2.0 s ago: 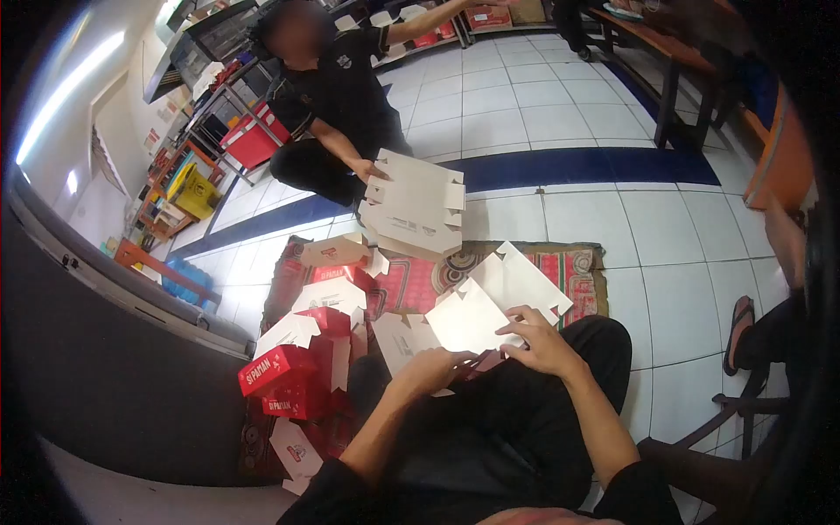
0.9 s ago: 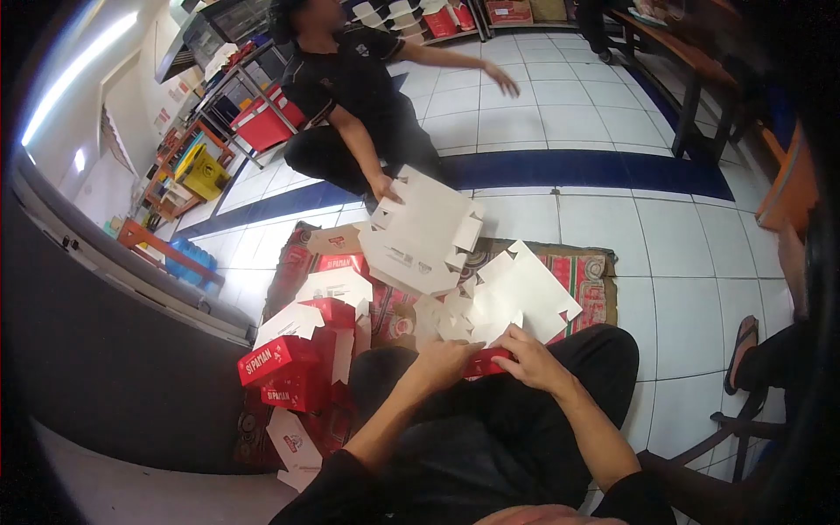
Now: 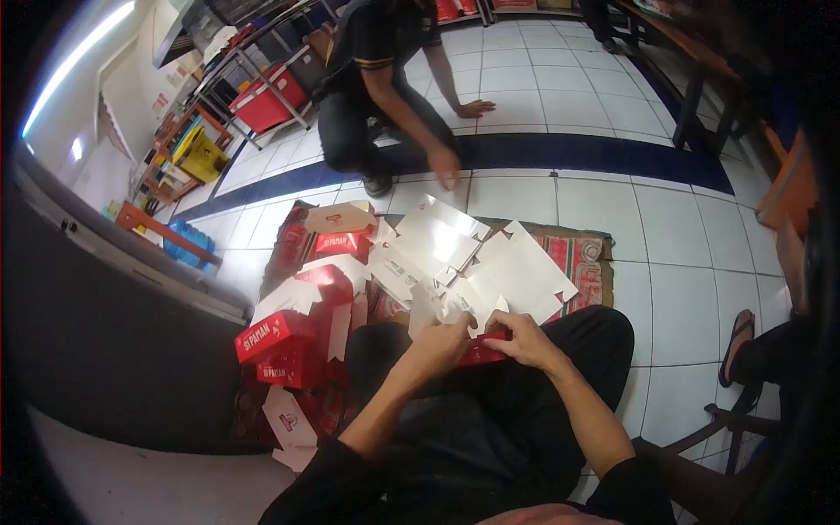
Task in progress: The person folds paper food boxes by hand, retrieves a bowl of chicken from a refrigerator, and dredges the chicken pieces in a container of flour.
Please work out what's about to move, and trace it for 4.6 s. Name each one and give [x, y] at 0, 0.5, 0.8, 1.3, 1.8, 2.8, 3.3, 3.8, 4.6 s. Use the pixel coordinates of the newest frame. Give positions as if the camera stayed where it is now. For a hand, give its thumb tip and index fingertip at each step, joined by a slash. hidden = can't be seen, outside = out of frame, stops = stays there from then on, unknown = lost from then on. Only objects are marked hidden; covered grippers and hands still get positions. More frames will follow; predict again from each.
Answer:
red and white paper food box: [459, 328] [450, 343] [468, 337] [440, 309] [426, 280] [399, 263] [391, 285] [411, 282] [485, 284]
left hand: [468, 341]/[469, 326] [465, 365]/[462, 360] [466, 368]/[468, 366] [430, 375]/[440, 371] [458, 259]/[472, 251] [473, 282]/[460, 269] [476, 293]/[472, 279] [494, 308]/[499, 299] [493, 317]/[505, 303]
right hand: [488, 343]/[490, 333] [483, 372]/[484, 366] [483, 377]/[483, 371] [500, 330]/[512, 302] [489, 318]/[479, 284] [499, 289]/[511, 278] [489, 307]/[483, 292] [498, 315]/[501, 301] [547, 292]/[543, 287]

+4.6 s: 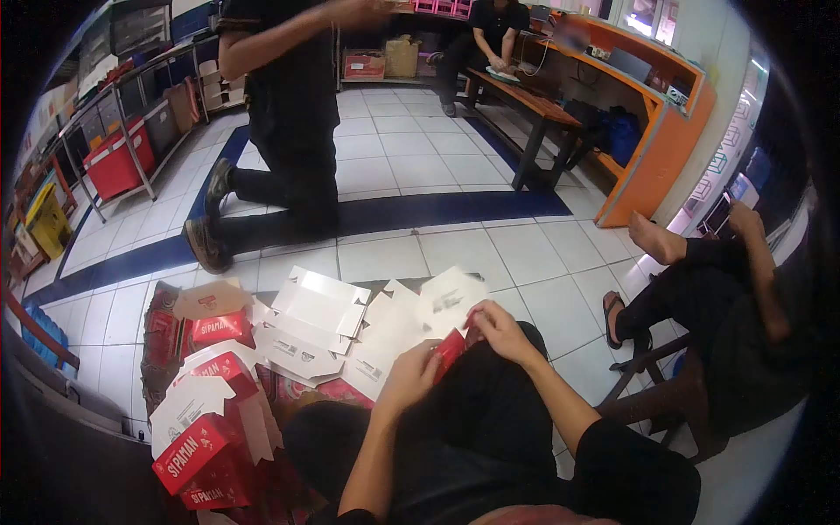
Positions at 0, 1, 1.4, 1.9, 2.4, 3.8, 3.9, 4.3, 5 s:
red and white paper food box: [450, 322] [420, 339] [427, 348] [420, 353] [416, 356] outside stops
left hand: [440, 356]/[444, 343] [414, 354]/[408, 347] [416, 356]/[412, 348] [419, 352]/[417, 344] [421, 349]/[423, 342] [356, 350]/[334, 325] [395, 338]/[385, 313] [421, 384]/[410, 353] [419, 376]/[408, 360]
right hand: [472, 323]/[464, 322] [443, 352]/[431, 333] [436, 355]/[430, 336] [436, 354]/[434, 340] [437, 354]/[431, 345] [434, 375]/[425, 362] [431, 376]/[424, 365] [429, 377]/[425, 370] [427, 381]/[425, 373]

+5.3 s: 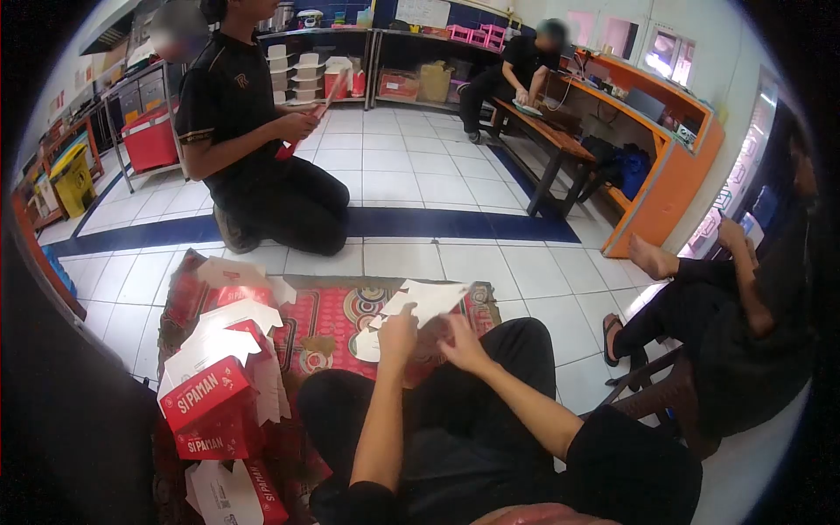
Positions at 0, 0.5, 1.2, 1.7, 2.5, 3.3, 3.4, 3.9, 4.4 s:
red and white paper food box: [413, 312] [417, 314] [413, 299] [411, 301] [393, 301] [392, 304] [393, 306] [388, 309] [384, 316]
left hand: [413, 322]/[411, 308] [442, 320]/[430, 303] [417, 285]/[411, 281] [409, 290]/[405, 290] [401, 294]/[377, 295] [419, 308]/[400, 295] [425, 313]/[406, 298] [395, 291]/[383, 293] [418, 304]/[411, 297]
right hand: [438, 343]/[438, 319] [445, 294]/[441, 293] [435, 316]/[433, 307] [429, 310]/[427, 301] [425, 332]/[414, 324] [434, 321]/[428, 306] [432, 323]/[427, 311] [417, 326]/[415, 320] [428, 314]/[424, 303]

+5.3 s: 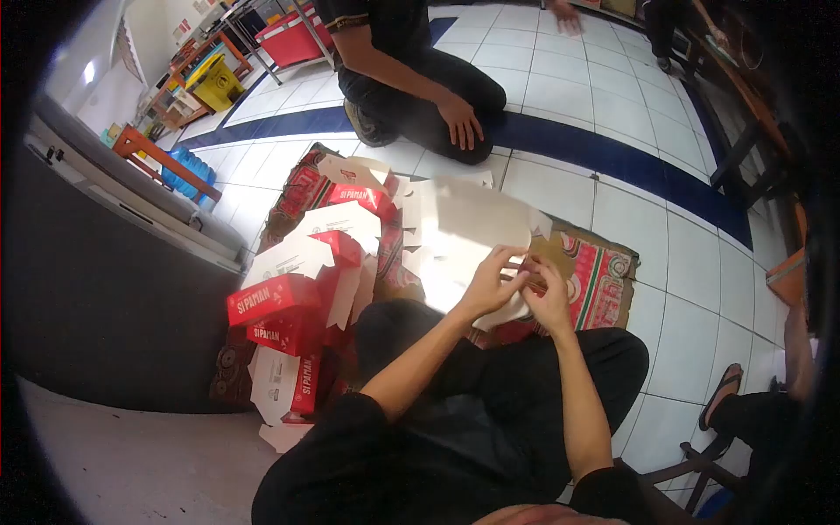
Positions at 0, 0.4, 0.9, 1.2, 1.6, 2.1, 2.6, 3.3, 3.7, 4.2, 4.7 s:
red and white paper food box: [475, 243] [482, 239] [486, 243] [490, 250] [489, 249] [507, 247] [532, 251] [535, 247] [536, 252] [539, 247] [542, 241]
left hand: [521, 270]/[528, 251] [503, 287]/[514, 278] [498, 283]/[497, 269] [500, 277]/[491, 268] [496, 273]/[493, 275] [506, 285]/[508, 273] [513, 277]/[531, 251] [519, 273]/[533, 247] stops
right hand: [524, 279]/[528, 266] [554, 268]/[554, 248] [515, 290]/[510, 278] [537, 275]/[532, 265] [521, 284]/[522, 274] [519, 296]/[519, 287] [534, 272]/[541, 262] [552, 262]/[560, 259] stops

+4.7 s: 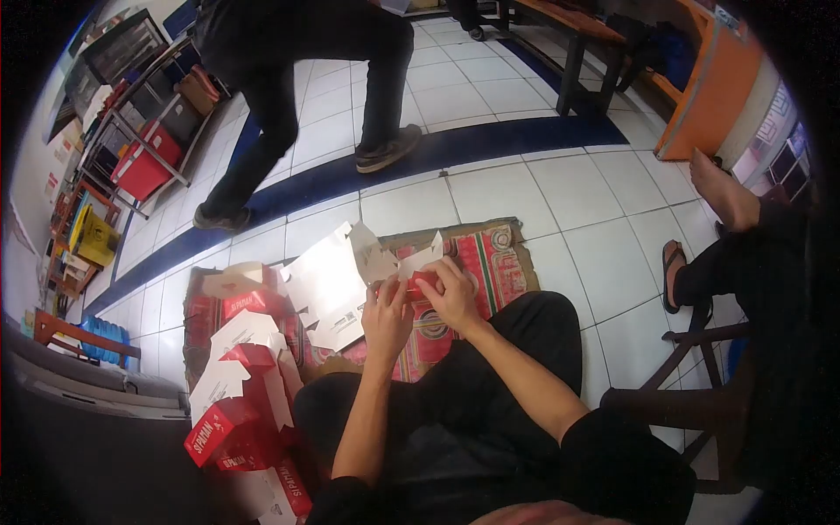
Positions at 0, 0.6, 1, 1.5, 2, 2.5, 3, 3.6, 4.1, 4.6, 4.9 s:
red and white paper food box: [404, 265] [409, 269] [408, 269] [412, 281] [401, 269] [398, 281] [402, 275] [393, 288] [386, 270] [379, 269] [395, 281]
left hand: [404, 304]/[404, 279] [405, 307]/[406, 279] [406, 312]/[408, 284] [405, 310]/[406, 291] [405, 304]/[403, 281] [391, 289]/[371, 268] [395, 293]/[380, 270] [398, 293]/[375, 273] [356, 287]/[354, 279] [357, 287]/[355, 283] [357, 291]/[359, 284]
right hand: [421, 281]/[425, 270] [421, 283]/[427, 274] [421, 293]/[422, 280] [421, 287]/[425, 277] [427, 275]/[430, 269] [421, 280]/[427, 277] [422, 290]/[426, 286] [409, 307]/[410, 302] [442, 263]/[442, 256] [425, 280]/[419, 274] [433, 277]/[431, 263]

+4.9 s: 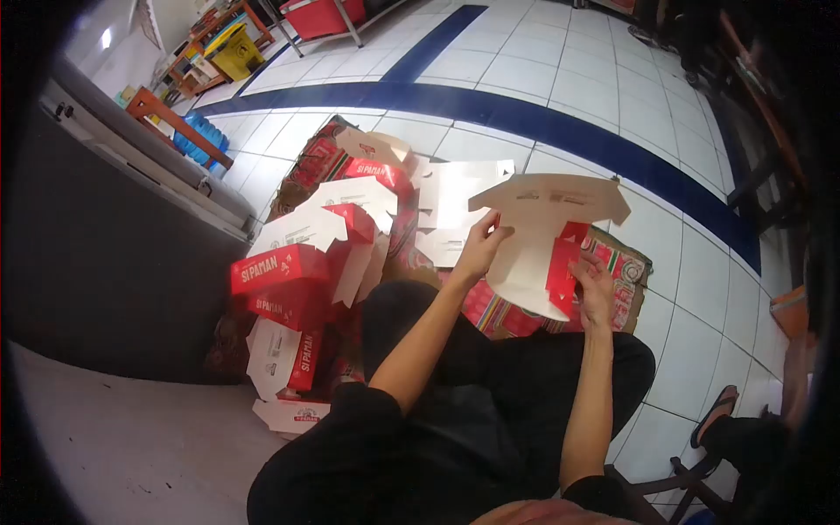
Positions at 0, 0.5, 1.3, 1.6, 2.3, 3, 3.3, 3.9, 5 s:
red and white paper food box: [545, 243] [542, 256] [501, 231] [501, 236] [486, 224] [486, 244] [482, 258] [490, 277] [492, 274]
left hand: [510, 228]/[513, 224] [511, 258]/[496, 242] [524, 242]/[515, 229] [521, 235]/[517, 228] [499, 222]/[494, 218] [521, 256]/[516, 239] [522, 270]/[518, 250] [525, 292]/[519, 273] [523, 301]/[524, 280]
right hand: [576, 263]/[579, 250] [574, 261]/[574, 252] [528, 274]/[543, 249] [536, 276]/[552, 252] [552, 264]/[553, 255] [544, 284]/[542, 275] [537, 294]/[538, 286] [526, 309]/[534, 302] [521, 310]/[534, 312]

